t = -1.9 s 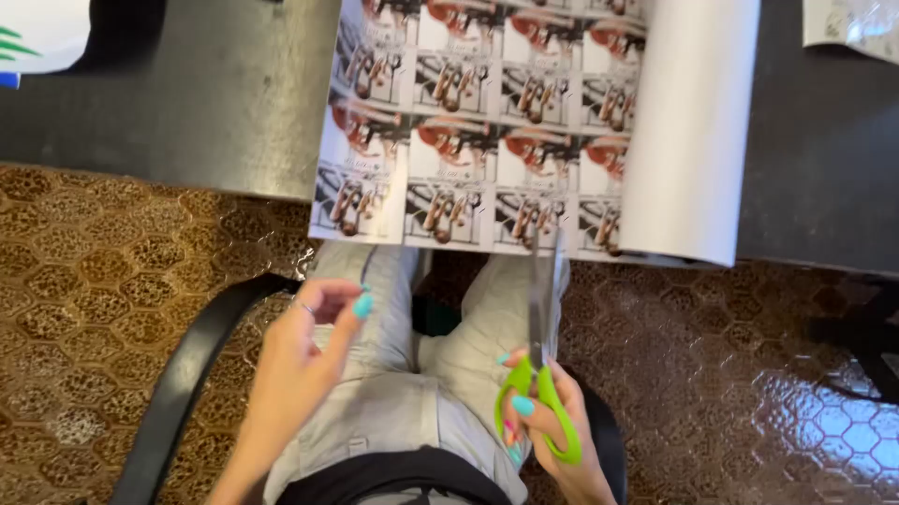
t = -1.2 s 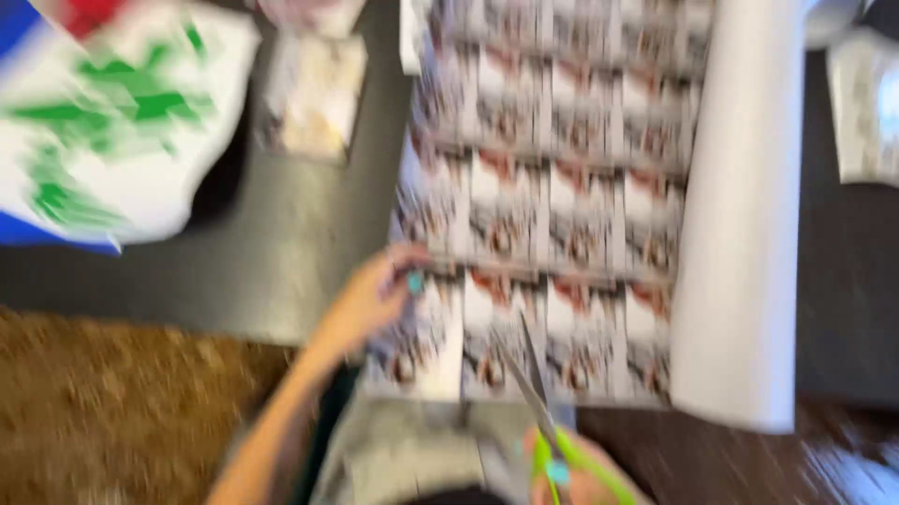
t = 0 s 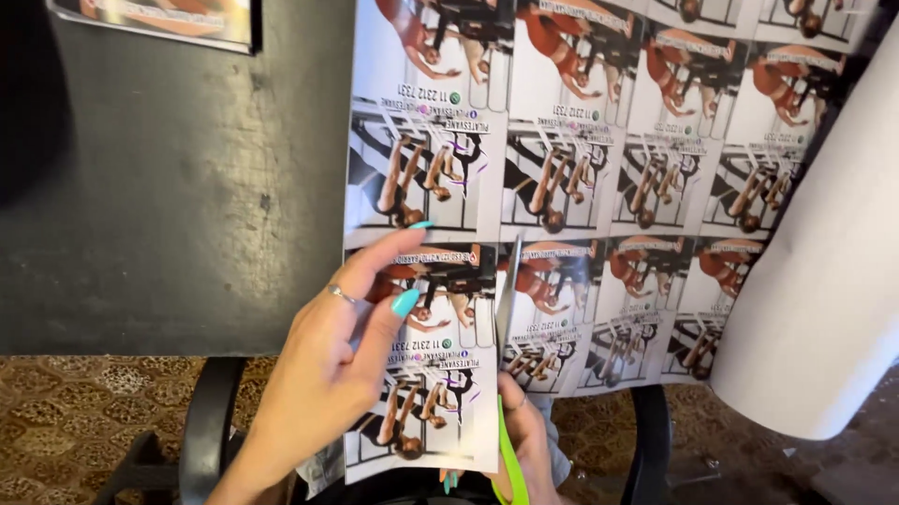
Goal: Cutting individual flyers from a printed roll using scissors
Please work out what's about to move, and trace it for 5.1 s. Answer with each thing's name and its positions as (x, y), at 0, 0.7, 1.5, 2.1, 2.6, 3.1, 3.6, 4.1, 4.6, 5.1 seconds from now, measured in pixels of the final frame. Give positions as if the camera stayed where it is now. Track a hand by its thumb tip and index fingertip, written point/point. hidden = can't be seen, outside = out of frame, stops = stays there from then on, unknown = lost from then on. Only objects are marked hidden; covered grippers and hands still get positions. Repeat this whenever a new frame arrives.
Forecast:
green-handled scissors: (501, 386) (502, 378) (500, 382) (502, 375) (508, 357) (508, 350) (504, 340) (506, 321) (505, 315) (507, 291)
roll of printed flyers: (597, 217) (603, 213) (613, 205) (627, 202) (634, 194) (637, 190) (625, 188) (630, 189) (633, 181) (626, 178)
left hand: (398, 309)/(420, 236) (399, 309)/(420, 237) (395, 309)/(420, 236) (397, 307)/(420, 231) (397, 308)/(423, 235) (397, 309)/(422, 235) (420, 386)/(433, 367) (426, 395)/(428, 425) (425, 398)/(436, 400) (422, 402)/(438, 382)
right hand: (463, 440)/(462, 371) (453, 444)/(462, 366) (446, 441)/(456, 364) (451, 425)/(457, 369) (449, 402)/(458, 338) (442, 394)/(460, 326) (450, 383)/(458, 331) (453, 354)/(453, 307) (450, 356)/(453, 307) (467, 323)/(466, 296)

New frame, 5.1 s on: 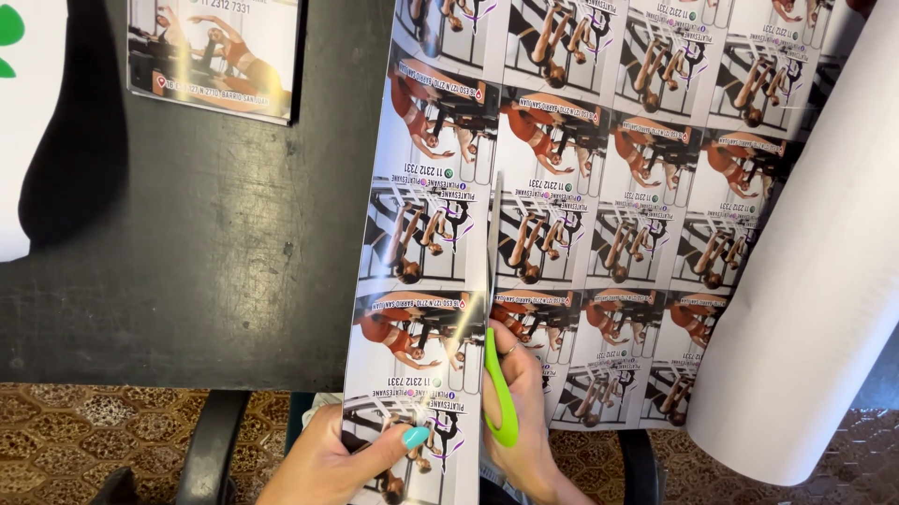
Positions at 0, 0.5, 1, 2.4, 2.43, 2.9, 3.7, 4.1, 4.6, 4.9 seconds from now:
green-handled scissors: (492, 331) (491, 330) (491, 326) (499, 294) (499, 294) (501, 278) (500, 258) (502, 257) (507, 230) (506, 232)
roll of printed flyers: (597, 236) (599, 233) (603, 225) (612, 214) (612, 214) (613, 211) (620, 205) (621, 201) (626, 195) (626, 192)
left hand: (412, 431)/(428, 413) (416, 429)/(432, 410) (416, 431)/(426, 434) (418, 430)/(436, 417) (417, 430)/(437, 416) (420, 432)/(439, 414) (421, 433)/(440, 413) (421, 435)/(442, 412) (422, 435)/(439, 409) (424, 435)/(440, 422)
right hand: (455, 359)/(456, 335) (449, 361)/(451, 335) (454, 352)/(453, 323) (439, 330)/(453, 283) (440, 330)/(452, 282) (455, 301)/(456, 264) (462, 279)/(459, 250) (450, 281)/(457, 240) (470, 249)/(461, 226) (457, 254)/(461, 219)

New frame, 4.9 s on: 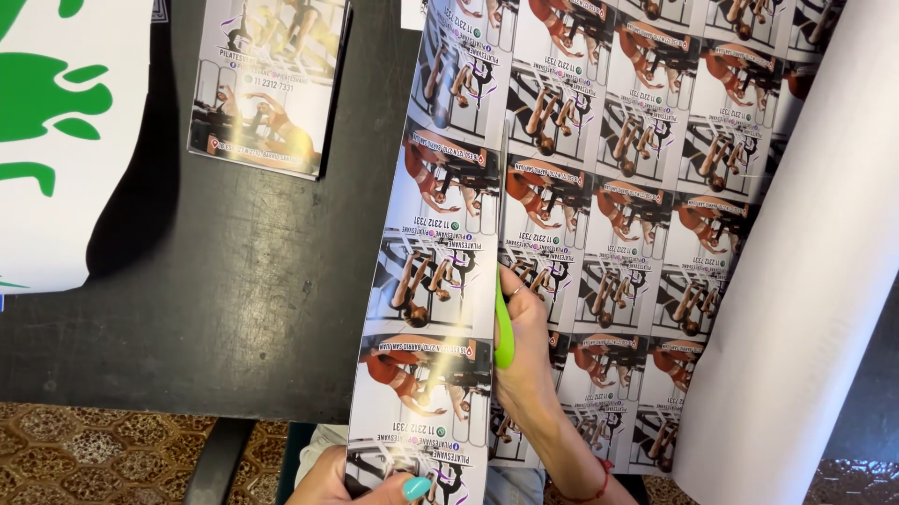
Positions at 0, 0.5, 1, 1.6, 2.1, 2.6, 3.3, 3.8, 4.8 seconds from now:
green-handled scissors: (500, 278) (502, 266) (501, 271) (504, 256) (504, 242) (508, 243) (515, 205) stops
roll of printed flyers: (607, 245) (611, 244) (613, 242) (614, 240) (611, 239) (617, 236) (630, 195) (607, 191) (611, 180)
left hand: (421, 470)/(436, 459) (417, 483)/(430, 459) (420, 483)/(431, 461) (417, 484)/(426, 461) (417, 487)/(427, 463) (396, 465)/(402, 438) (427, 135)/(455, 78) (422, 131)/(445, 81) (418, 129)/(442, 74)
right hand: (457, 296)/(461, 266) (461, 275)/(461, 244) (461, 283)/(461, 247) (465, 263)/(461, 238) (465, 244)/(465, 214) (467, 247)/(471, 208) (497, 227)/(499, 204) (482, 204)/(487, 184) (479, 208)/(487, 185)

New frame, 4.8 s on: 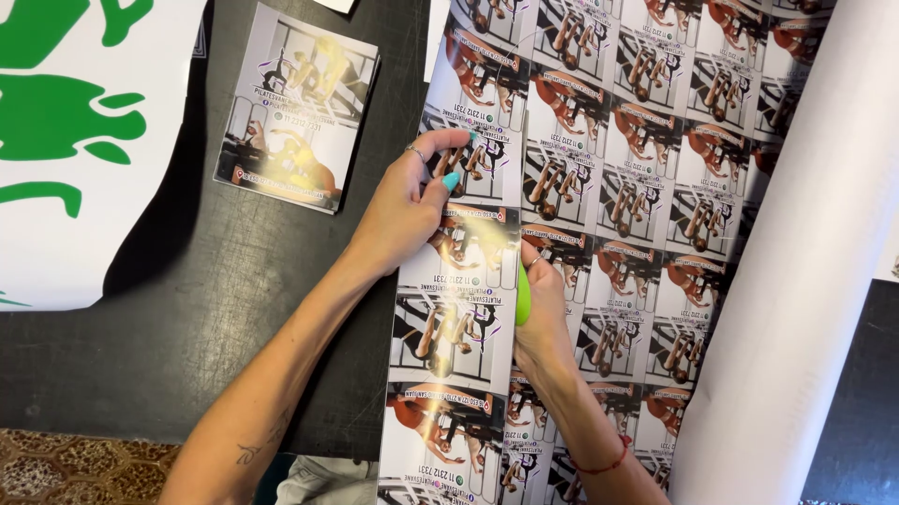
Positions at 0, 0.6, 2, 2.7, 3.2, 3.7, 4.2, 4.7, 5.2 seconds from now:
green-handled scissors: (523, 260) (524, 225) (522, 204) (527, 198) (527, 187) (526, 188) (531, 148) (529, 149) (536, 131)
roll of printed flyers: (625, 252) (629, 248) (626, 243) (624, 246) (629, 242) (629, 239) (628, 227) (625, 225) (632, 222)
right hand: (490, 266)/(494, 241) (496, 232)/(495, 214) (497, 213)/(498, 195) (508, 206)/(511, 190) (503, 185)/(500, 174) (498, 186)/(495, 175) (517, 157)/(513, 152) (507, 153)/(506, 144) (514, 138)/(513, 134)

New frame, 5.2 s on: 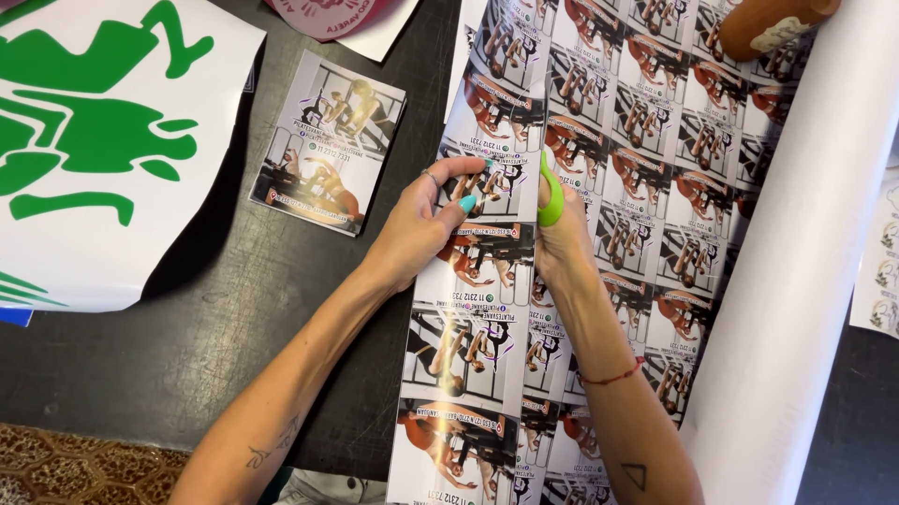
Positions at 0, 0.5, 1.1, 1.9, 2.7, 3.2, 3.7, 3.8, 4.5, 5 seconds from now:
green-handled scissors: (546, 168) (547, 168) (831, 473) outside hidden hidden outside outside outside outside
roll of printed flyers: (635, 252) (642, 247) (641, 327) (621, 381) outside outside outside outside outside outside
left hand: (469, 210)/(490, 168) (472, 211)/(483, 148) (448, 264)/(427, 208) (444, 271)/(443, 223) (439, 400)/(438, 361) outside/(387, 472) (500, 360)/(486, 336) (494, 365)/(488, 354) (325, 497)/outside (366, 466)/(469, 478)
right hand: (527, 174)/(524, 170) (531, 170)/(523, 174) (727, 464)/(850, 476) outside unknown

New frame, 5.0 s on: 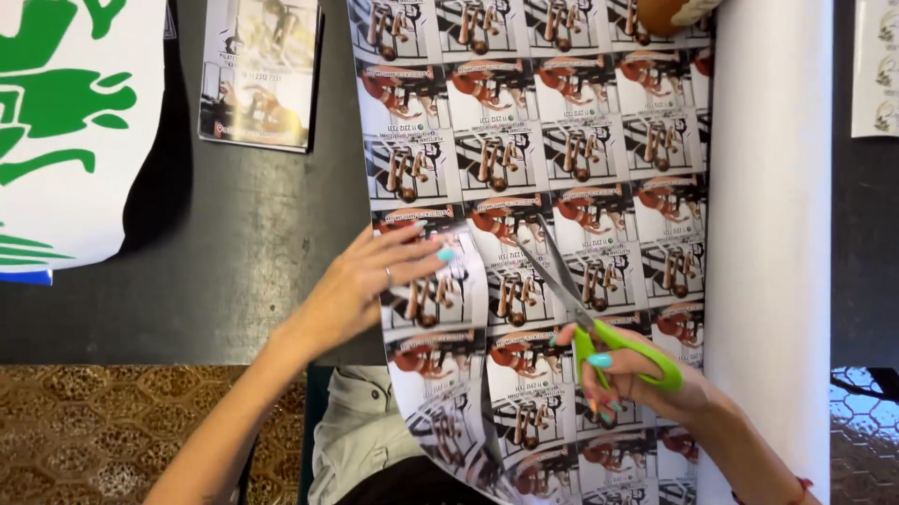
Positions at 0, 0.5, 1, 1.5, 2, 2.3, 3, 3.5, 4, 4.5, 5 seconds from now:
green-handled scissors: (584, 320) (614, 296) (573, 283) (548, 312) (504, 263) (504, 268) (496, 262) (494, 266) (494, 266) (486, 236) (490, 246)
roll of printed flyers: (597, 252) (605, 269) (605, 252) (586, 219) (581, 194) (581, 189) (574, 180) (573, 178) (573, 174) (572, 171) (570, 165)
left hand: (379, 289)/(447, 257) (358, 111)/(356, 103) (324, 219)/(311, 186) (414, 225)/(408, 213) (417, 229)/(423, 211) (417, 230)/(425, 216) (413, 232)/(420, 217) (409, 231)/(417, 217) stops
right hand: (599, 364)/(562, 341) (618, 339)/(579, 310) (569, 326)/(542, 300) (556, 358)/(524, 340) (499, 276)/(491, 257) (494, 277)/(493, 250) (477, 282)/(487, 281) (470, 289)/(474, 275) (470, 273)/(469, 240) (467, 241)/(458, 219) (452, 246)/(451, 222)

